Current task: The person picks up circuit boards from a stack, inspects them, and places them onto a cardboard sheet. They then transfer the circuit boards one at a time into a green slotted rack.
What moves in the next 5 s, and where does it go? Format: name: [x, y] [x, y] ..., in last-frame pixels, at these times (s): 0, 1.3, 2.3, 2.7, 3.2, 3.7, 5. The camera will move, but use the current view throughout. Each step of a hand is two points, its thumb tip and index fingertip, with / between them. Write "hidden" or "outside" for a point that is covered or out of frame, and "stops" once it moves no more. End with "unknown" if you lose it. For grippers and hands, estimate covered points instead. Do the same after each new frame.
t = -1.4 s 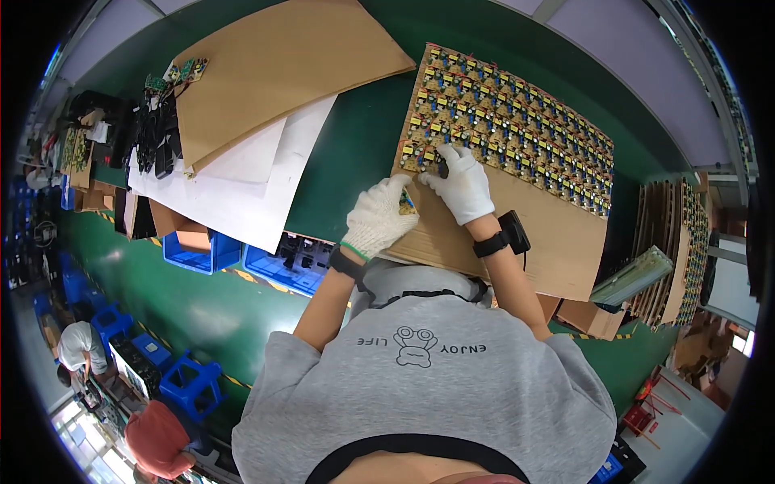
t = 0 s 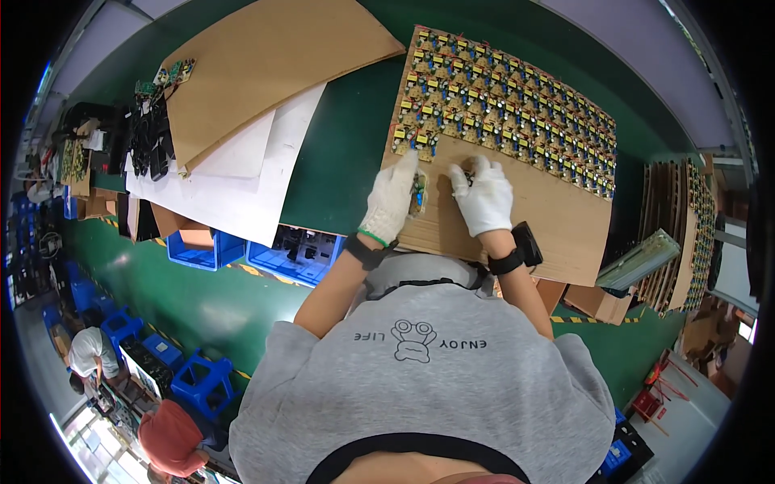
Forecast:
small yellow circuit board: [467, 173] [446, 151] stops
small yellow circuit board: [418, 194] [454, 188] [470, 157] stops
left hand: [410, 153]/[422, 182] [426, 158]/[441, 177] [437, 166]/[442, 174] [436, 167]/[441, 175] [438, 170]/[438, 185] [458, 198]/[450, 196] [570, 233]/[557, 225]
right hand: [451, 167]/[468, 163] [451, 201]/[458, 177] [460, 174]/[475, 141] [493, 182]/[508, 162] [532, 221]/[536, 211] [697, 252]/[694, 258] [630, 268]/[628, 269]

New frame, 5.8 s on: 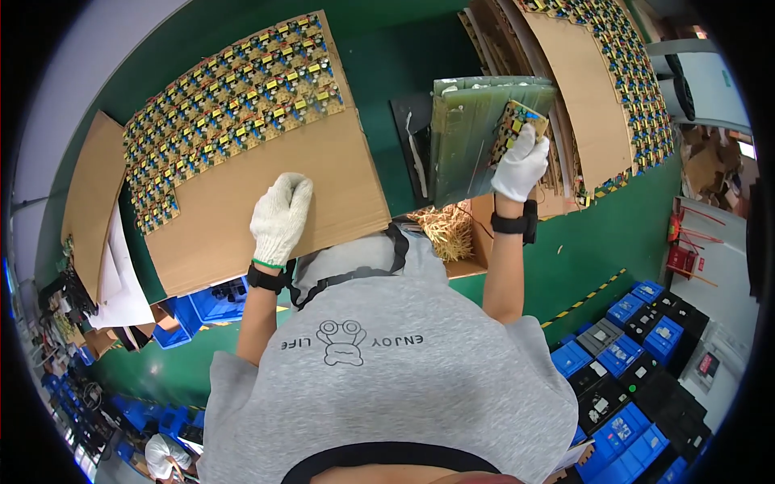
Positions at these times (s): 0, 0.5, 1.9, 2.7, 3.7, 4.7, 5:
strip of joined yellow circuit boards: [517, 132] [516, 127] [502, 153] [517, 135] [423, 180] [239, 229] [221, 247]
left hand: [306, 185]/[300, 183] [308, 180]/[300, 177] [414, 185]/[382, 100] [380, 173]/[340, 123] [356, 215]/[320, 151] [222, 266]/[182, 244] [221, 259]/[195, 226]
right hand: [528, 124]/[524, 133] [530, 115]/[524, 126] [485, 167]/[498, 170] [497, 137]/[508, 139] [434, 179]/[452, 162] [221, 208]/[248, 185] [198, 209]/[210, 198]

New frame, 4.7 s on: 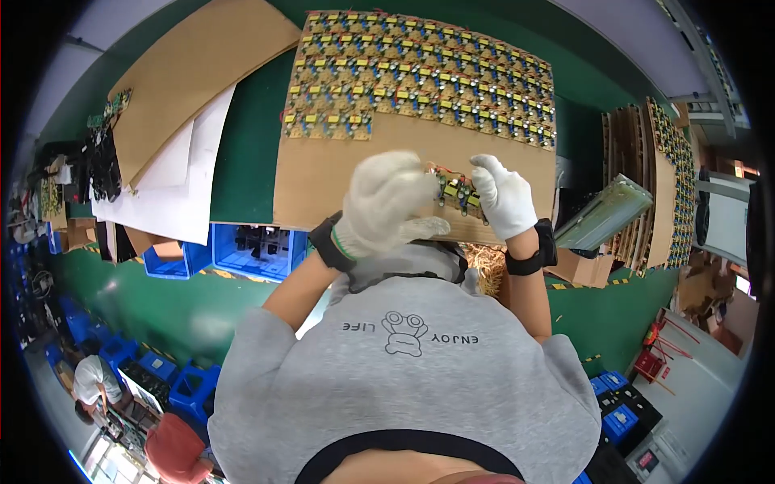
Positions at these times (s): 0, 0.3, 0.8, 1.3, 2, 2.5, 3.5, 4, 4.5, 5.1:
strip of joined yellow circuit boards: [458, 194] [424, 199] [389, 176] [368, 180] [368, 178] [370, 177] [389, 196] [387, 199] [376, 201] [371, 194]
small yellow circuit board: hidden hidden [410, 174] [421, 148] [392, 129] [383, 129] stops
small yellow circuit board: hidden hidden hidden [373, 176] [375, 173] [379, 172] [406, 176] [413, 176] [416, 170] [423, 155]
left hand: [435, 220]/[441, 177] [396, 210]/[413, 164] [375, 196]/[372, 151] [362, 197]/[355, 161] [367, 198]/[355, 162] [368, 198]/[359, 158] [388, 210]/[394, 170] [383, 211]/[398, 161] [376, 208]/[390, 159] [375, 202]/[377, 164]
right hand: [474, 168]/[474, 161] [438, 152]/[425, 148] [422, 134]/[415, 131] [407, 140]/[422, 125] [384, 147]/[398, 117] [394, 128]/[402, 123] [416, 150]/[409, 158] [433, 144]/[407, 162] [423, 134]/[424, 141] [418, 173]/[429, 138]

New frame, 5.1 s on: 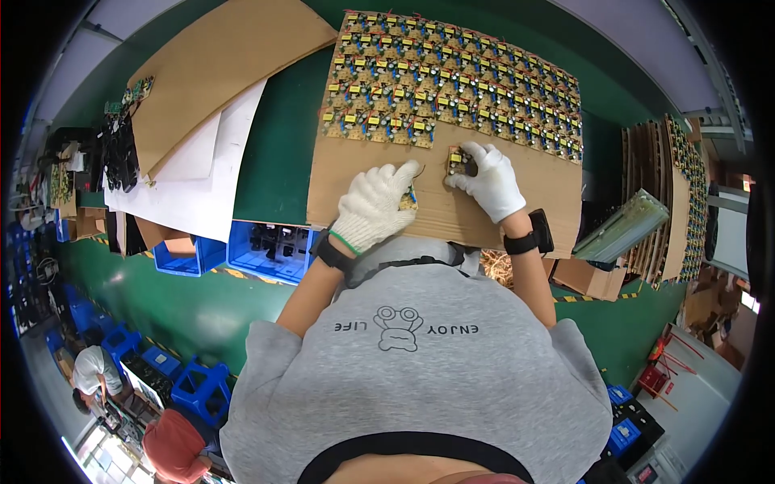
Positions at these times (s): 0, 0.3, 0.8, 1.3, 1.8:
strip of joined yellow circuit boards: [407, 198] [408, 195] [431, 190] [428, 183] [426, 178]
small yellow circuit board: [459, 162] [449, 138] stops
left hand: [410, 207]/[414, 168] [411, 206]/[410, 156] [435, 213]/[427, 137] [437, 179]/[404, 120] [400, 156]/[388, 142]
right hand: [451, 180]/[464, 146] [441, 156]/[457, 129] [436, 148]/[421, 159] [451, 151]/[434, 147] [450, 147]/[430, 157]

